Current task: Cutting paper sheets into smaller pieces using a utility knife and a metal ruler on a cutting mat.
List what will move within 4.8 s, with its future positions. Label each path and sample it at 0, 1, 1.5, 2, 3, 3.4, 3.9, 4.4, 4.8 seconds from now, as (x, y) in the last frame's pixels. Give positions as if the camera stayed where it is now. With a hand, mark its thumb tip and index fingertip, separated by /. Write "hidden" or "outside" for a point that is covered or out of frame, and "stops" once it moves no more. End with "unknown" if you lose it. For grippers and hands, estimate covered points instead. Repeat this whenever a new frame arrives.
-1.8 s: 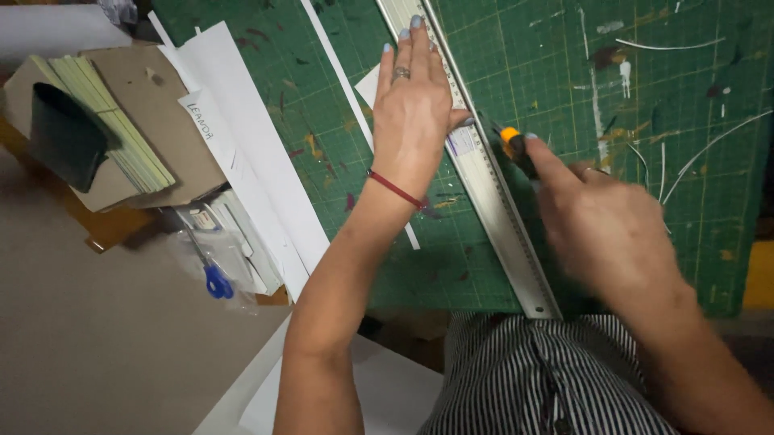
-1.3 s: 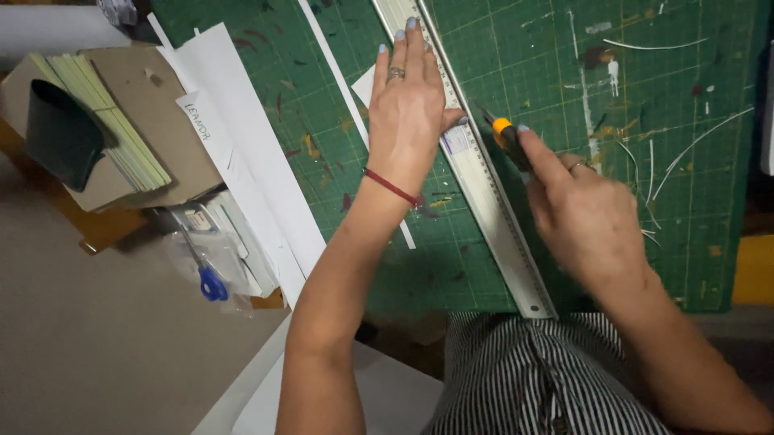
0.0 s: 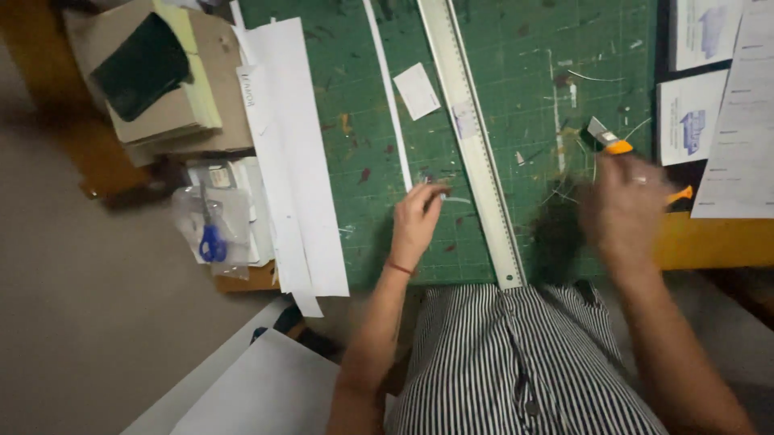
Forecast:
long metal ruler: (466, 121) (585, 134) (676, 145) (654, 118) (541, 137) stops
thin white paper sliver: hidden hidden hidden hidden (481, 198) (488, 195) (526, 184) (562, 174) (588, 166)
left hand: (439, 196)/(449, 187) (442, 155)/(446, 132) (504, 6)/outside (566, 179)/(565, 138) (467, 183)/(455, 156) (478, 197)/(458, 152) (499, 196)/(485, 151) (490, 188)/(487, 156) (535, 199)/(536, 159)
right hand: (579, 191)/(594, 160) (568, 220)/(610, 193) (632, 243)/(689, 217) (623, 214)/(675, 184) (508, 198)/(512, 181) (502, 185)/(502, 182) (537, 183)/(541, 182) (604, 178)/(608, 149) (598, 175)/(620, 171)

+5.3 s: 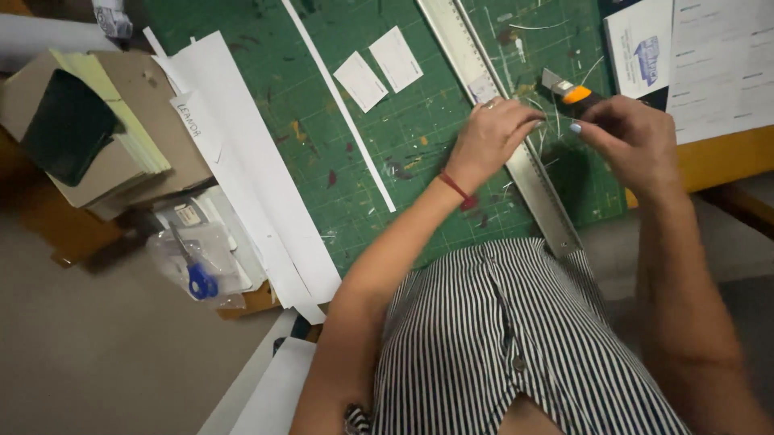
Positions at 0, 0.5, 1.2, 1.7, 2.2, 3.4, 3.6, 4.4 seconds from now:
left hand: (540, 127)/(543, 118) (559, 136)/(575, 91) (548, 132)/(557, 128) (556, 131)/(567, 111) (564, 122)/(569, 115) (546, 120)/(550, 100) (552, 127)/(550, 100) (549, 126)/(555, 106)
right hand: (576, 128)/(581, 123) (576, 119)/(580, 113) (586, 130)/(582, 118) (582, 116)/(585, 107) (583, 115)/(586, 106) (608, 100)/(617, 97) (601, 100)/(611, 96) (569, 106)/(586, 104)

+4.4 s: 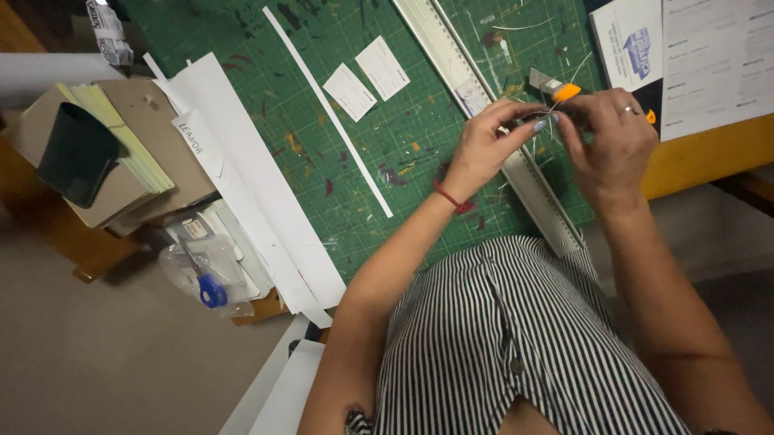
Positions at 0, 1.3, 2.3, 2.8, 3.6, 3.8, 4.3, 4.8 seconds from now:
left hand: (536, 129)/(542, 108) (541, 131)/(549, 120) (481, 134)/(499, 110) (484, 141)/(498, 124) (535, 126)/(538, 114) (532, 123)/(534, 115) (526, 146)/(537, 115) (523, 148)/(536, 108)
right hand: (554, 108)/(571, 105) (554, 116)/(561, 112) (579, 120)/(565, 98) (569, 130)/(574, 107) (572, 118)/(553, 110) (588, 107)/(576, 87) (568, 129)/(550, 109) (579, 128)/(559, 106)

